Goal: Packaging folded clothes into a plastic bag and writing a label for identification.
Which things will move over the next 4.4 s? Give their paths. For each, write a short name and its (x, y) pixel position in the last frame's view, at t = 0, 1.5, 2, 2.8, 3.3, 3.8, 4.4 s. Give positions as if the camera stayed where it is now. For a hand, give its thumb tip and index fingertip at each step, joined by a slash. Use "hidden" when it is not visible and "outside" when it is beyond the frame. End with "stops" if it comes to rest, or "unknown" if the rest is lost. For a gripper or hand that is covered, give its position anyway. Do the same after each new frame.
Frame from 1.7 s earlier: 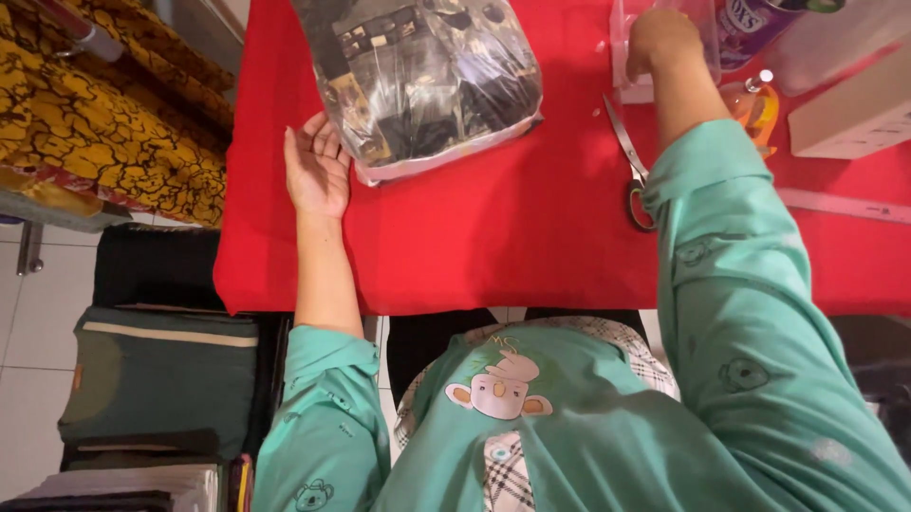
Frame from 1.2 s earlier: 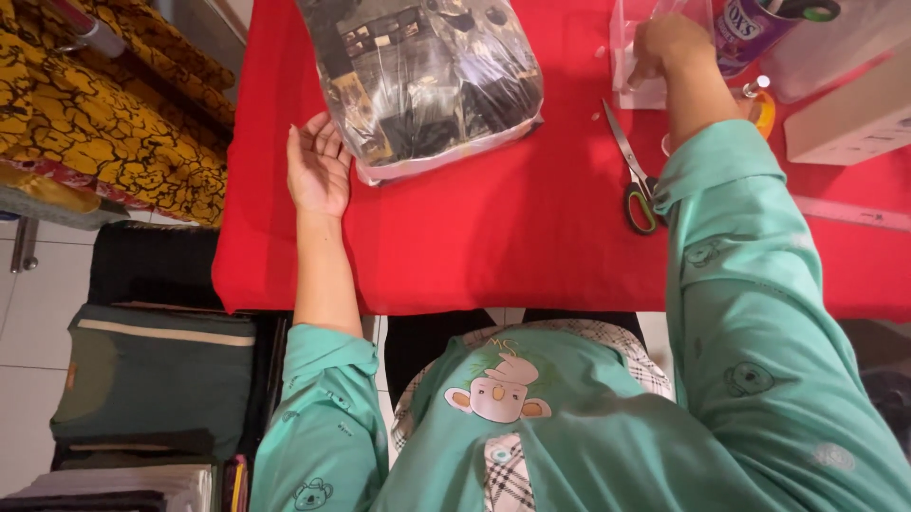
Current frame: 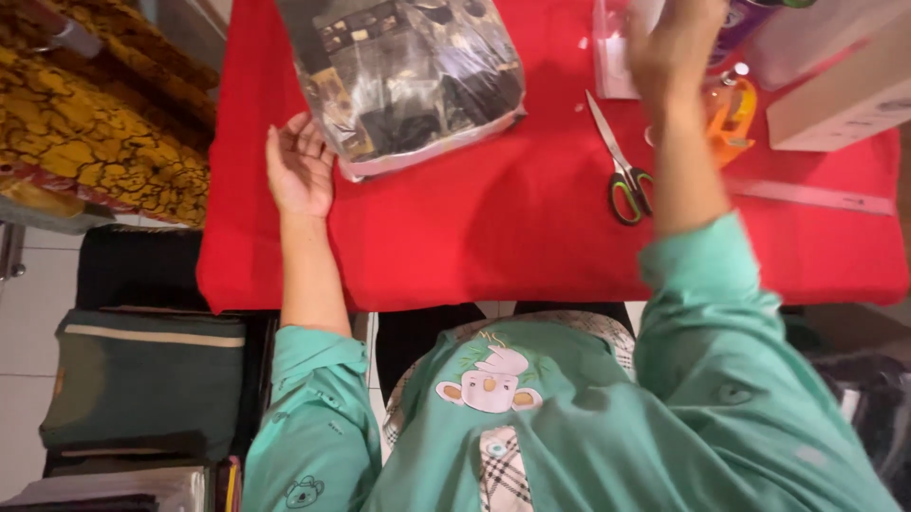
blue pen with white end: hidden hidden hidden (477, 193) (552, 215) (654, 159) (550, 127)
left hand: (270, 130)/(300, 120) (360, 184)/(359, 183) (359, 188)/(357, 187) (498, 210)/(524, 202) (528, 251)/(512, 257) (519, 249)/(502, 247) (516, 243)/(499, 243)

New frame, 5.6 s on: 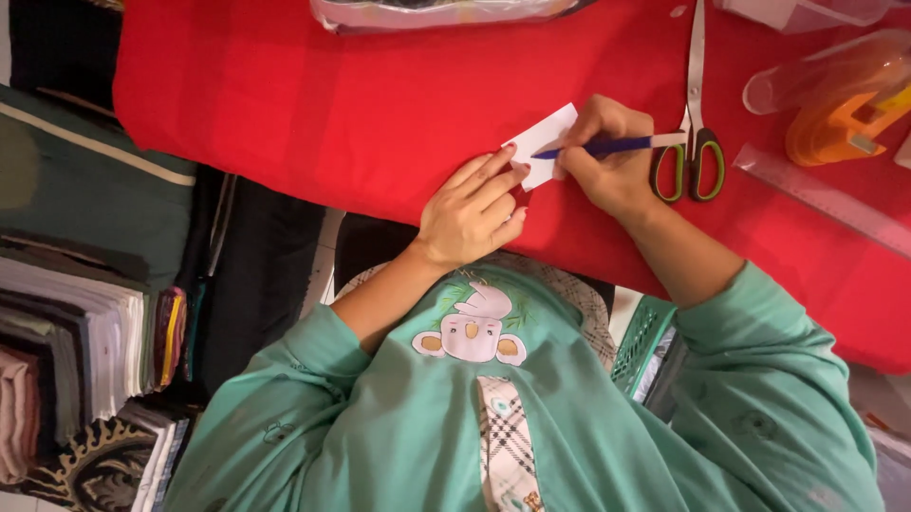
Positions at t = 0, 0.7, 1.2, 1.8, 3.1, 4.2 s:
blue pen with white end: (609, 145) (615, 143) (626, 141) (624, 145) (639, 142) (655, 136)
left hand: (524, 205)/(505, 205) (525, 206)/(506, 206) (524, 206)/(505, 206) (524, 206)/(506, 206) (525, 207)/(507, 207) (552, 217)/(532, 212)
right hand: (566, 144)/(580, 150) (575, 141)/(585, 146) (582, 137)/(592, 147) (579, 140)/(589, 147) (594, 133)/(607, 143) (606, 127)/(623, 135)

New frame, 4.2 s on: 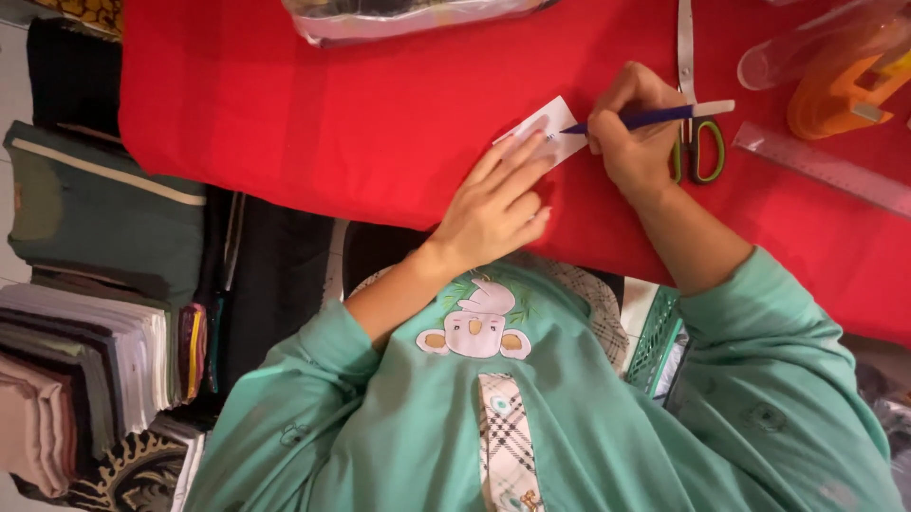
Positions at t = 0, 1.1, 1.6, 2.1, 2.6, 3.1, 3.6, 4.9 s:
blue pen with white end: (648, 117) (638, 119) (645, 118) (622, 116) (620, 143) (615, 147) (618, 144) (620, 141)
right hand: (597, 112)/(614, 119) (592, 113)/(604, 119) (598, 107)/(609, 113) (575, 106)/(591, 115) (571, 138)/(587, 147) (570, 142)/(584, 150) (572, 138)/(588, 147) (576, 134)/(589, 142)

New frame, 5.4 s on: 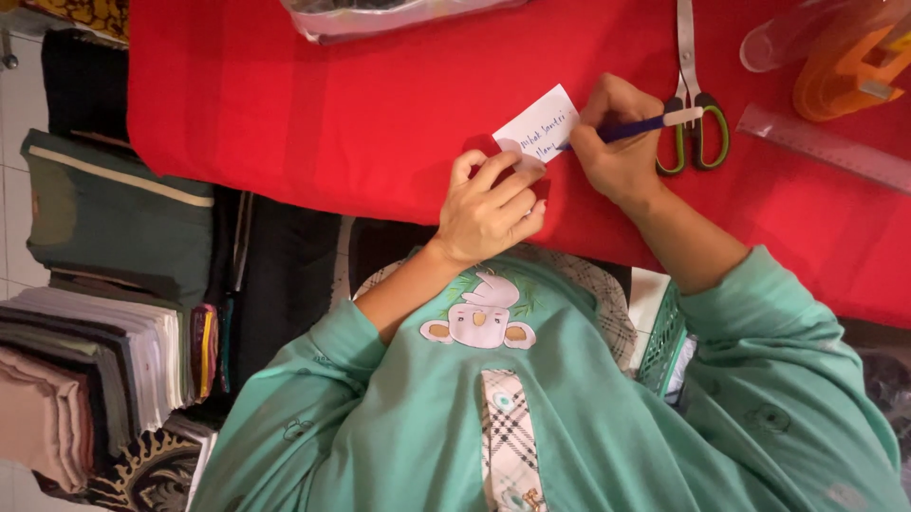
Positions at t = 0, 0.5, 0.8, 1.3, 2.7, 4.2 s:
blue pen with white end: (629, 129) (639, 122) (632, 124) (636, 123) (656, 112) (630, 106)
right hand: (581, 125)/(595, 131) (590, 118)/(607, 123) (583, 119)/(602, 127) (587, 116)/(604, 123) (606, 108)/(619, 113) (582, 96)/(601, 102)

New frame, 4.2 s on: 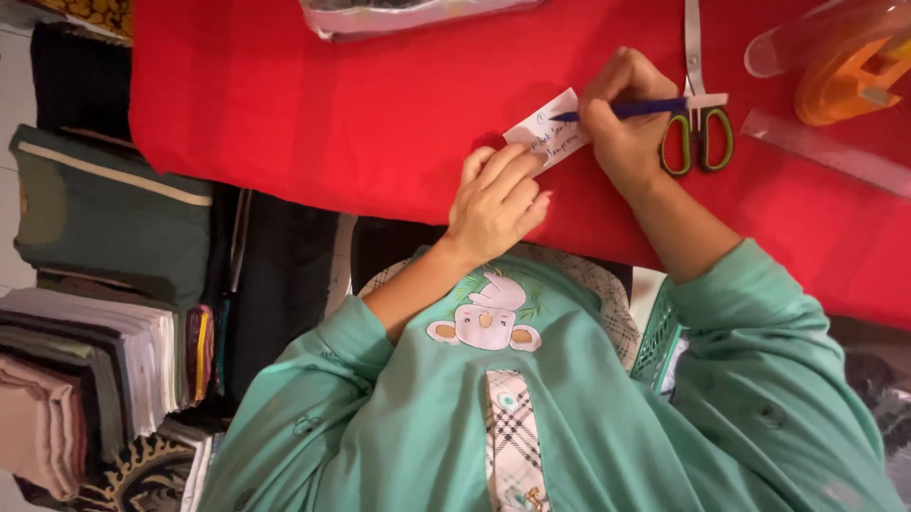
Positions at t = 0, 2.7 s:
left hand: (549, 193)/(534, 185) (531, 168)/(521, 144)
right hand: (590, 97)/(609, 104) outside

